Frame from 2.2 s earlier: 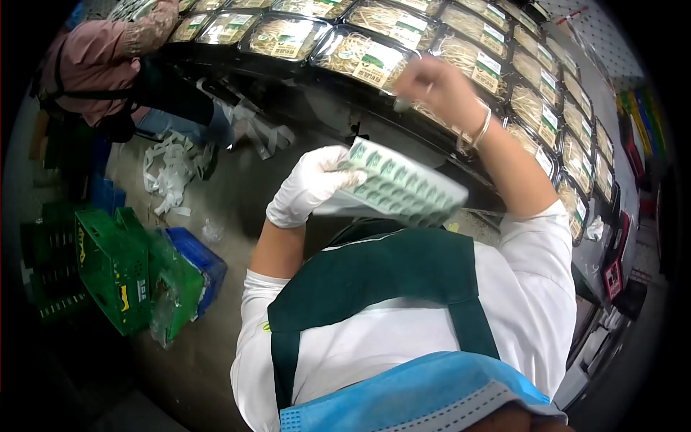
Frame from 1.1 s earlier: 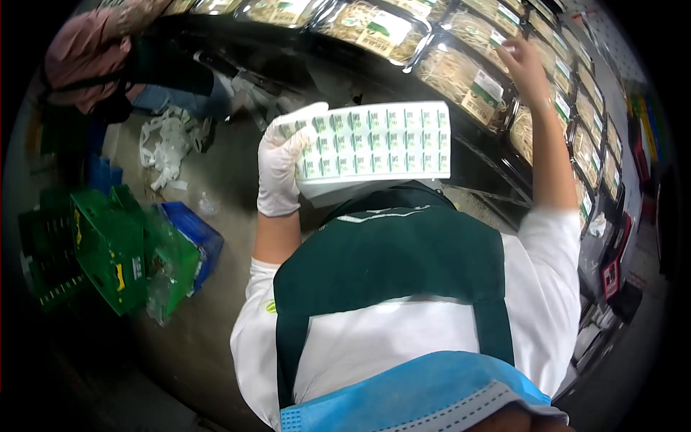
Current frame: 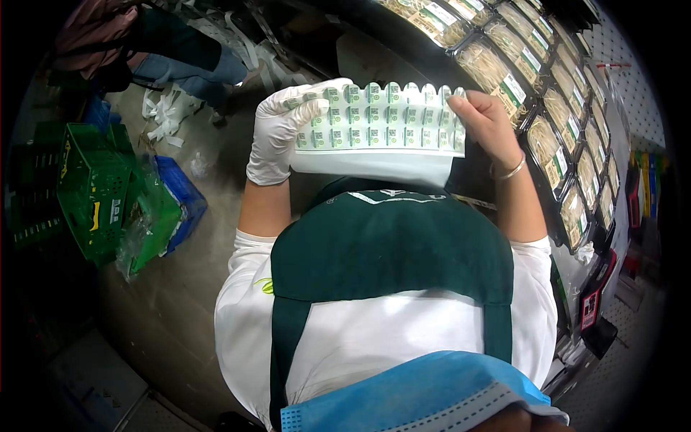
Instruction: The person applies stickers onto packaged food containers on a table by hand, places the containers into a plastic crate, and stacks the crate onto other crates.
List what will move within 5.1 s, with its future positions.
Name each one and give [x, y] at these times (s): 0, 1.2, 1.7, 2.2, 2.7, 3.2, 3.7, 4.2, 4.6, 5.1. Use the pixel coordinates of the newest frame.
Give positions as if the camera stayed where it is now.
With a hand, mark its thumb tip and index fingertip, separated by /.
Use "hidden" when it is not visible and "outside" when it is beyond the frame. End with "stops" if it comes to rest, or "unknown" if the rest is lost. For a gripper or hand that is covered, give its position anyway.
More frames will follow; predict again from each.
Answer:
sheet of green stickers: [376, 127] [388, 134] [399, 134] [433, 118] [486, 121] [521, 111] [505, 119] [467, 124] [480, 118] [482, 120]
left hand: [320, 100]/[321, 90] [345, 103]/[349, 100] [356, 94]/[362, 93] [376, 82]/[377, 77] [438, 73]/[437, 66] [503, 70]/[506, 65] [471, 68]/[474, 68] [424, 81]/[427, 83] [443, 64]/[445, 67] [460, 58]/[462, 65]
right hand: [452, 100]/[461, 113] [536, 88]/[557, 74] [550, 146]/[574, 140] [546, 96]/[558, 93] [553, 69]/[562, 77] [529, 82]/[530, 65] [553, 53]/[553, 51] [580, 70]/[587, 76] [595, 107]/[601, 110] [613, 167]/[617, 161]

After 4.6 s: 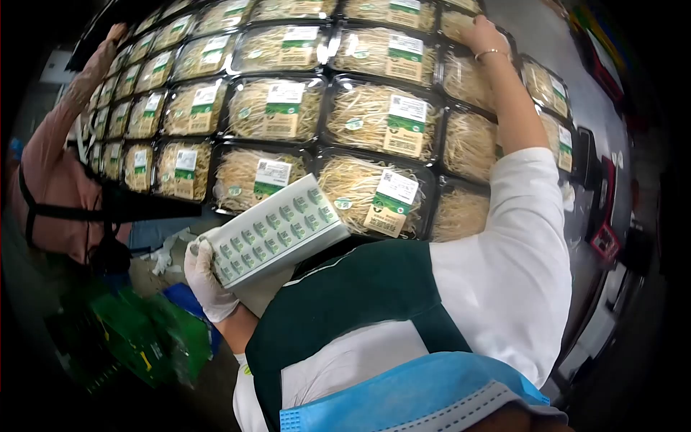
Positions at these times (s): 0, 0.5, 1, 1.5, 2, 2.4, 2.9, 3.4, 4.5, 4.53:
sheet of green stickers: [276, 233] [278, 235] [300, 236] [384, 245] [395, 285] [398, 270] [374, 268] [345, 252] [288, 295] [284, 298]
left hand: [202, 244]/[210, 238] [198, 241]/[212, 231] [216, 234]/[229, 225] [306, 212]/[315, 206] [377, 247]/[384, 229] [359, 251]/[366, 243] [330, 269]/[335, 239] [280, 242]/[281, 230] [232, 282]/[234, 275] [234, 282]/[234, 275]
right hand: [470, 29]/[483, 24] [544, 83]/[546, 69] [561, 142]/[565, 115] [553, 132]/[558, 120] [387, 246]/[392, 243] [474, 101]/[473, 97] [502, 91]/[515, 91] [485, 186]/[495, 177] [353, 268]/[368, 266] [345, 274]/[357, 263]

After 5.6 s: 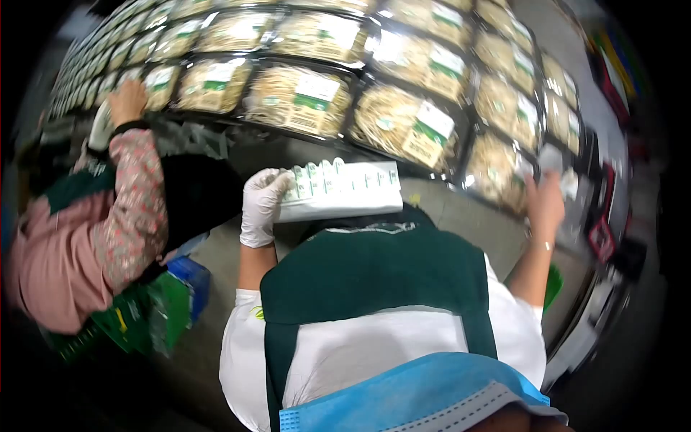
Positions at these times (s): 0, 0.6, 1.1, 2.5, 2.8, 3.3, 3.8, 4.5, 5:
sheet of green stickers: [340, 190] [226, 325] [164, 327] [90, 131] [88, 117] [84, 111] [83, 92] [84, 74] [77, 84]
left hand: [287, 178]/[286, 179] [221, 339]/[218, 332] [171, 347]/[168, 344] [80, 140]/[82, 136] [80, 121]/[82, 117] [75, 116]/[76, 113] [72, 99]/[74, 95] [81, 73]/[84, 68] [76, 78]/[79, 74]
right hand: [524, 174]/[542, 172] [244, 289]/[231, 283] [109, 291]/[108, 285] [96, 96]/[104, 85] [100, 81]/[109, 70] [117, 69]/[123, 60] [135, 35]/[139, 23] [132, 12]/[137, 6] [81, 74]/[78, 73]

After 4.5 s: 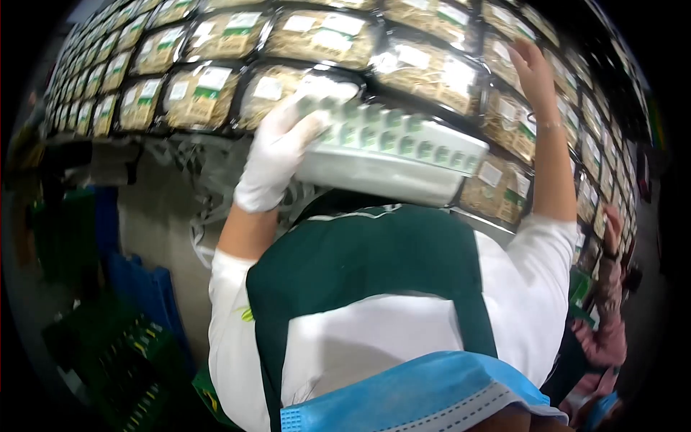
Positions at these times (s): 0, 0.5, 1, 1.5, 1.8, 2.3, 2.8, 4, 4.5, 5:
sheet of green stickers: [387, 149] [322, 166] [318, 153] [292, 151] [277, 169] [259, 181] [208, 151] [149, 103] [223, 130] [248, 168]
left hand: [324, 116]/[331, 98] [291, 133]/[304, 115] [228, 136]/[237, 127] [201, 154]/[210, 150] [193, 183]/[200, 180] [186, 205]/[192, 202] [143, 158]/[150, 154] [144, 76]/[152, 64] [156, 126]/[158, 117] [167, 191]/[174, 174]
right hand: [510, 53]/[514, 44] [352, 133]/[336, 123] [517, 17]/[522, 23] outside outside outside outside [140, 67]/[142, 56] outside outside

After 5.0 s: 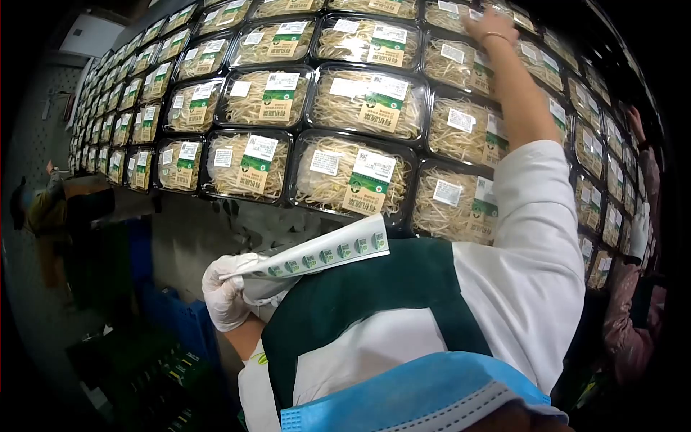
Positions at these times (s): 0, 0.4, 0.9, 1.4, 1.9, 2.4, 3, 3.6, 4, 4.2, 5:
sheet of green stickers: [315, 255] [306, 264] [284, 265] [258, 276] [260, 275] [284, 272] [299, 257] [263, 266] [239, 278] [232, 275] [228, 249]
left hand: [239, 281]/[241, 260] [244, 254]/[250, 233] [235, 253]/[237, 237] [227, 274]/[217, 248] [216, 263]/[215, 257] [245, 242]/[246, 240] [251, 240]/[248, 239] [220, 250]/[216, 249] [204, 267]/[201, 269] [200, 270]/[197, 271] [190, 244]/[189, 244]
right hand: [473, 17]/[484, 8] [464, 65]/[483, 66] [346, 272]/[353, 250] [318, 269]/[323, 245] [309, 248]/[323, 242] [328, 265]/[317, 261] [470, 132]/[489, 141] [465, 211]/[500, 208] [325, 176]/[332, 159] [357, 153]/[391, 136] [330, 192]/[337, 153]

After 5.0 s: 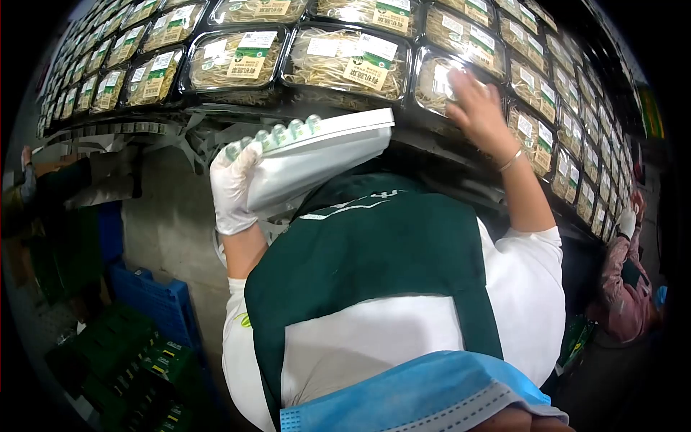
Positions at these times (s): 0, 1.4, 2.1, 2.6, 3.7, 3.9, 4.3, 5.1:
sheet of green stickers: [318, 153] [368, 153] [359, 154] [355, 161] [358, 147] [344, 145] [343, 124] [301, 126]
left hand: [253, 147]/[249, 149] [326, 134]/[329, 131] [317, 139]/[320, 135] [311, 148]/[313, 145] [325, 128]/[330, 120] [322, 125]/[325, 117] [295, 88]/[305, 79] [224, 136]/[225, 130]
right hand: [453, 100]/[460, 69] [455, 85]/[459, 76] [456, 74]/[461, 71] [454, 81]/[457, 75] [391, 114]/[386, 85] [358, 117]/[345, 98] [357, 89]/[344, 82] outside

